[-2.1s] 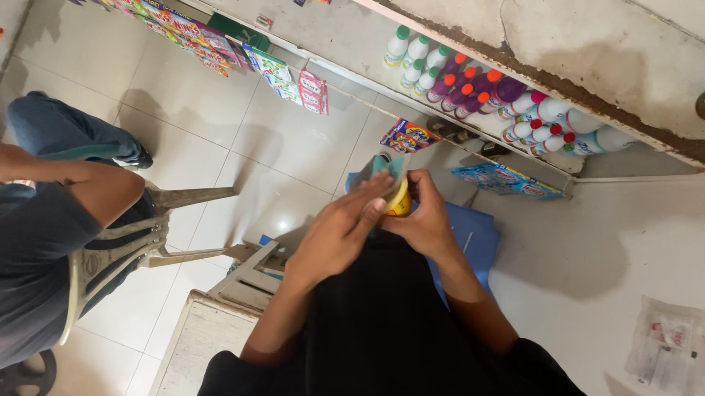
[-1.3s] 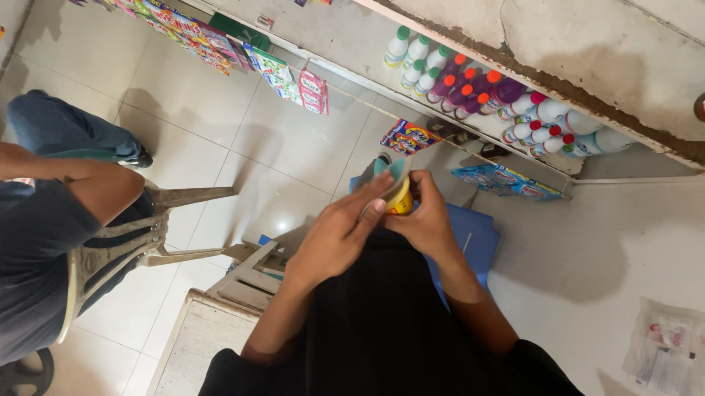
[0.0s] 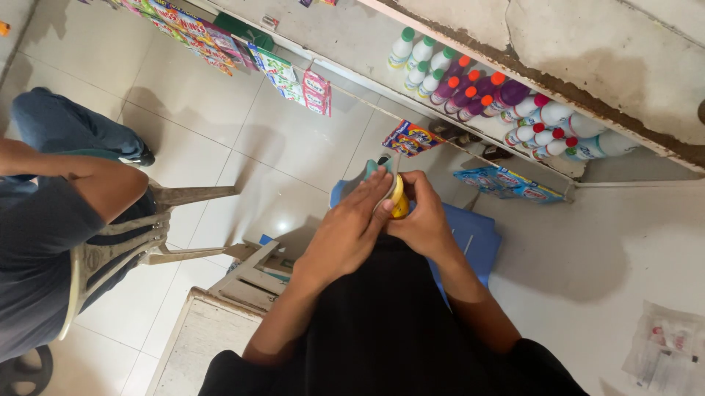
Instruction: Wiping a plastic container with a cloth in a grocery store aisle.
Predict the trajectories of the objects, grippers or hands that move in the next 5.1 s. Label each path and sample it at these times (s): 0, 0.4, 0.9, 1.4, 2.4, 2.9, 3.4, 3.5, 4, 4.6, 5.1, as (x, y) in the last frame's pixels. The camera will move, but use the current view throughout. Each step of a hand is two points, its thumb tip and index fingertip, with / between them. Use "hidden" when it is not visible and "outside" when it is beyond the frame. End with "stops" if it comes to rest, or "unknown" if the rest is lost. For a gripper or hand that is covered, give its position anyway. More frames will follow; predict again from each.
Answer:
grey and teal cloth: (366, 178) (373, 180) (377, 178) (362, 178) (385, 173) (382, 172) (369, 176) (380, 175) (364, 177) (369, 173) (375, 169)
left hand: (391, 204)/(392, 175) (377, 199)/(382, 170) (383, 208)/(391, 183) (387, 206)/(390, 176) (383, 208)/(397, 185) (387, 212)/(401, 187) (391, 208)/(396, 182) (393, 211)/(401, 186) (384, 202)/(390, 175) stops

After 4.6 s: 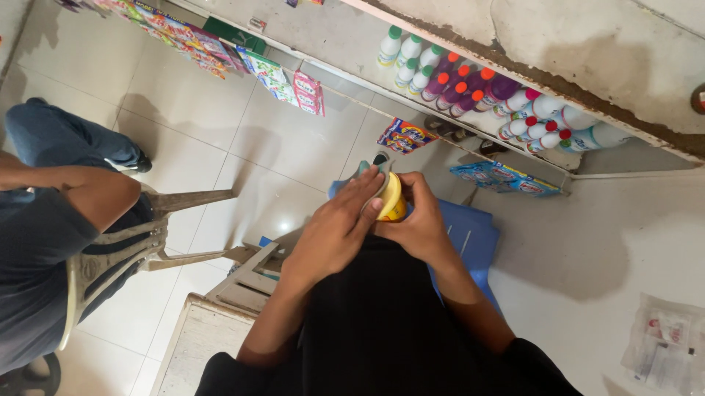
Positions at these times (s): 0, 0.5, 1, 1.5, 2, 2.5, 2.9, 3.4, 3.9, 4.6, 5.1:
yellow plastic tub with lid: (392, 199) (394, 197) (399, 200) (399, 201) (412, 197) (411, 206) (414, 202) (398, 202) (421, 196) (411, 206) (410, 200)
grey and teal cloth: (361, 176) (367, 172) (380, 175) (374, 177) (387, 180) (402, 187) (395, 187) (353, 170) (389, 182) (397, 195) (390, 196)
left hand: (381, 204)/(385, 174) (380, 204)/(383, 173) (384, 209)/(388, 178) (393, 207)/(388, 179) (399, 215)/(405, 190) (396, 204)/(406, 182) (389, 212)/(404, 198) (366, 181)/(377, 159) (400, 207)/(405, 180) (388, 194)/(404, 178) (374, 214)/(391, 197)
right hand: (365, 222)/(390, 183) (368, 223)/(393, 182) (371, 221)/(396, 184) (372, 218)/(394, 187) (385, 214)/(410, 181) (383, 227)/(410, 189) (385, 228)/(414, 189) (377, 230)/(410, 184) (393, 216)/(430, 181) (386, 225)/(414, 187) (388, 228)/(423, 185)

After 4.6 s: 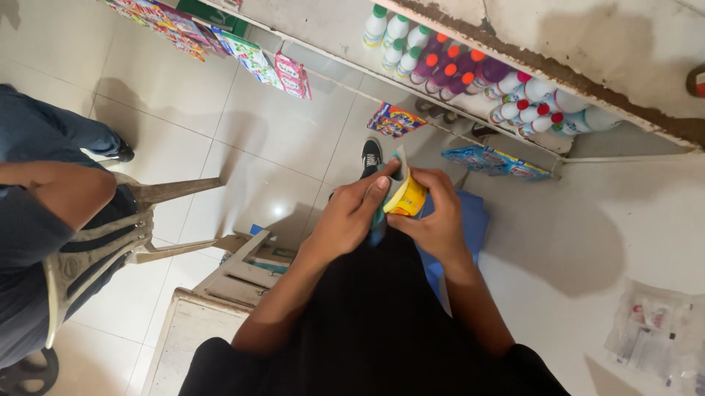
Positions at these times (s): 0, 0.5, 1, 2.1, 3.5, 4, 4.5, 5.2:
yellow plastic tub with lid: (405, 195) (405, 188) (390, 189) (354, 181) (434, 126) (439, 95) (467, 95) (500, 117)
grey and teal cloth: (391, 185) (383, 187) (347, 175) (316, 148) (427, 67) (405, 60) (437, 78) (477, 96)
left hand: (382, 184)/(398, 167) (367, 206)/(385, 187) (323, 179)/(352, 165) (294, 188)/(330, 187) (390, 114)/(423, 109) (397, 98)/(408, 63) (426, 112)/(432, 79) (483, 123)/(474, 97)
right hand: (380, 215)/(409, 175) (382, 219)/(418, 172) (374, 223)/(412, 178) (341, 233)/(357, 159) (424, 178)/(435, 105) (404, 146)/(453, 67) (469, 121)/(496, 53) (499, 137)/(523, 94)

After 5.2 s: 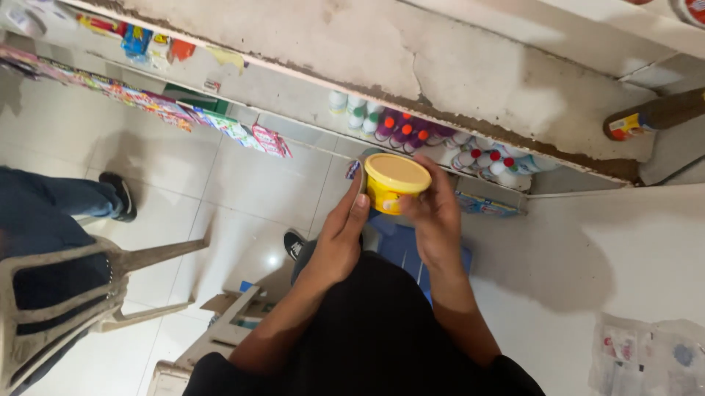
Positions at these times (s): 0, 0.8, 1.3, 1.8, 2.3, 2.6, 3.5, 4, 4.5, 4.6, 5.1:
yellow plastic tub with lid: (394, 183) (374, 216) (364, 218) (379, 193) (398, 194) (381, 203) (423, 184) (412, 187) (397, 183) (396, 190) (405, 195)
grey and teal cloth: (361, 171) (345, 189) (338, 184) (340, 181) (354, 194) (340, 194) (384, 199) (372, 191) (359, 186) (361, 187) (382, 163)
left hand: (364, 197)/(366, 169) (335, 205)/(348, 179) (325, 207)/(336, 179) (329, 203)/(340, 172) (345, 203)/(358, 173) (332, 200)/(346, 175) (374, 194)/(384, 173) (362, 183)/(380, 162) (345, 179)/(364, 158) (348, 182)/(365, 160) (385, 204)/(392, 171)
right hand: (392, 203)/(416, 158) (364, 258)/(384, 182) (353, 262)/(377, 173) (357, 238)/(387, 179) (390, 221)/(414, 180) (363, 244)/(387, 193) (390, 211)/(460, 171) (385, 216)/(441, 167) (389, 223)/(432, 167) (386, 224)/(429, 167) (382, 216)/(426, 177)

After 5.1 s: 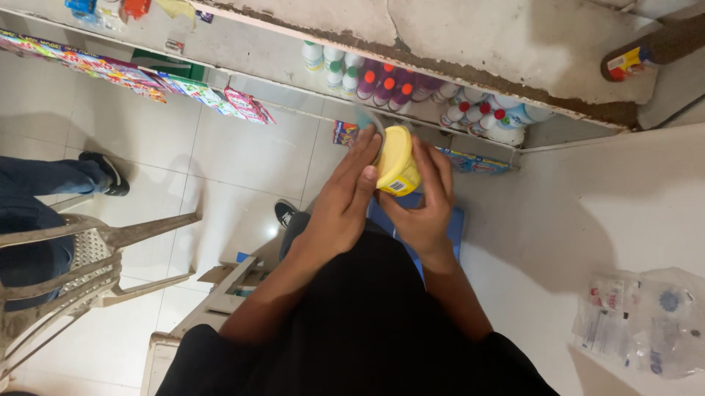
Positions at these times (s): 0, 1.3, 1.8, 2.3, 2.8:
grey and teal cloth: (370, 125) (345, 163) (354, 169) (352, 155) (348, 157)
left hand: (374, 170)/(381, 135) (305, 140)/(349, 127) (349, 157)/(371, 151) (360, 156)/(368, 155) (368, 161)/(378, 156)
right hand: (373, 185)/(419, 142) (380, 202)/(419, 148) (368, 197)/(417, 143) (372, 198)/(411, 154) (367, 204)/(403, 159)

